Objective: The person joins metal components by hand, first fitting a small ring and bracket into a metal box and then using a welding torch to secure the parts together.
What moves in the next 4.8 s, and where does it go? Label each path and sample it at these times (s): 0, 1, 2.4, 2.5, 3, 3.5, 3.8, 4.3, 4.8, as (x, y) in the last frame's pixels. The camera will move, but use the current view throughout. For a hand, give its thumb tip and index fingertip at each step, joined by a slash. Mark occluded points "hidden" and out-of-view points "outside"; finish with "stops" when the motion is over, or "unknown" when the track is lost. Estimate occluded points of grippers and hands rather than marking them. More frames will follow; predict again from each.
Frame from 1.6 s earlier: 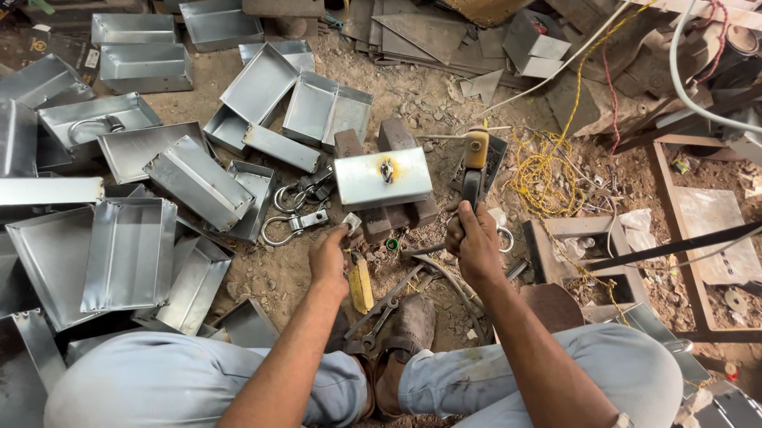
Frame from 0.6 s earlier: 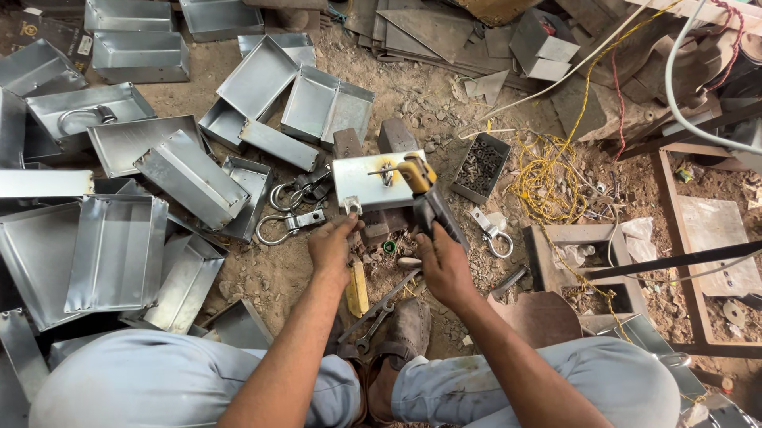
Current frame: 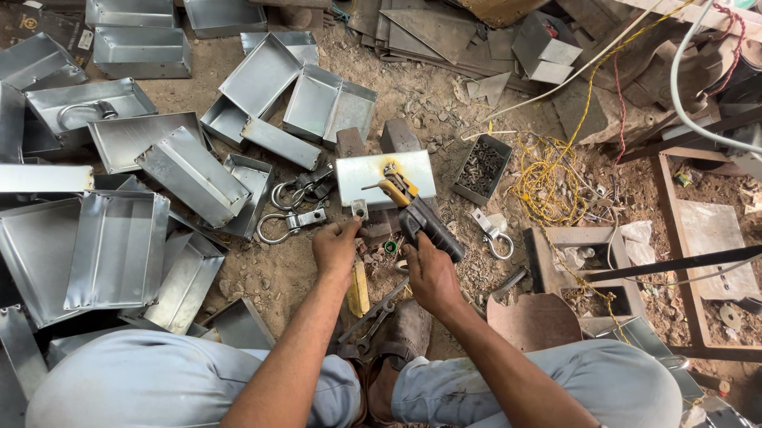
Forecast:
right hand: (408, 247)/(415, 237) (403, 253)/(409, 252) (403, 255)/(410, 255) (405, 255)/(409, 256) (407, 258)/(411, 247) (411, 253)/(410, 245) (414, 252)/(421, 240) (411, 254)/(418, 246) (408, 253)/(414, 253)

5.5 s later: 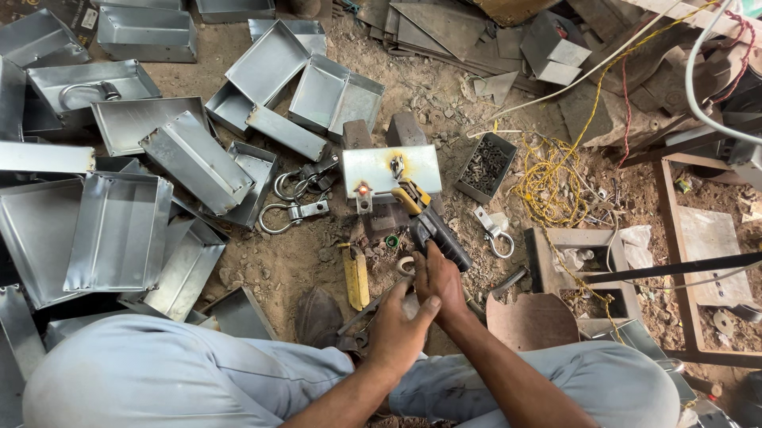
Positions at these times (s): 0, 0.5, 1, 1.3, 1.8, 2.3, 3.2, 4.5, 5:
left hand: (438, 298)/(410, 275) (443, 290)/(415, 264) (438, 287)/(412, 258) (438, 288)/(419, 262) (442, 291)/(415, 264) (446, 290)/(422, 262) (439, 277)/(416, 252) stops
right hand: (417, 253)/(422, 258) (415, 254)/(424, 254) (415, 253)/(419, 249) (416, 255)/(420, 248) (423, 249)/(432, 243) (422, 249)/(425, 245) (408, 245)/(411, 249) (415, 243)/(422, 246) (413, 244)/(417, 250)

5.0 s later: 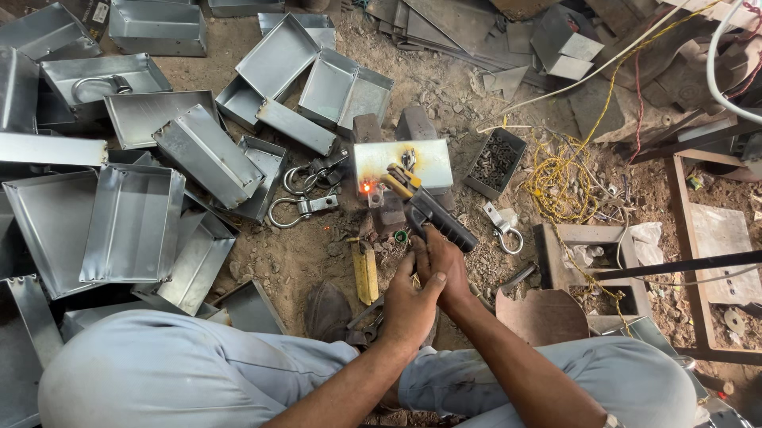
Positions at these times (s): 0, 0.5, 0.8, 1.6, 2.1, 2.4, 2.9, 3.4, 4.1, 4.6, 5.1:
right hand: (416, 239)/(420, 245) (413, 242)/(415, 234) (409, 241)/(417, 239) (423, 235)/(427, 224) (419, 237)/(425, 242) stops

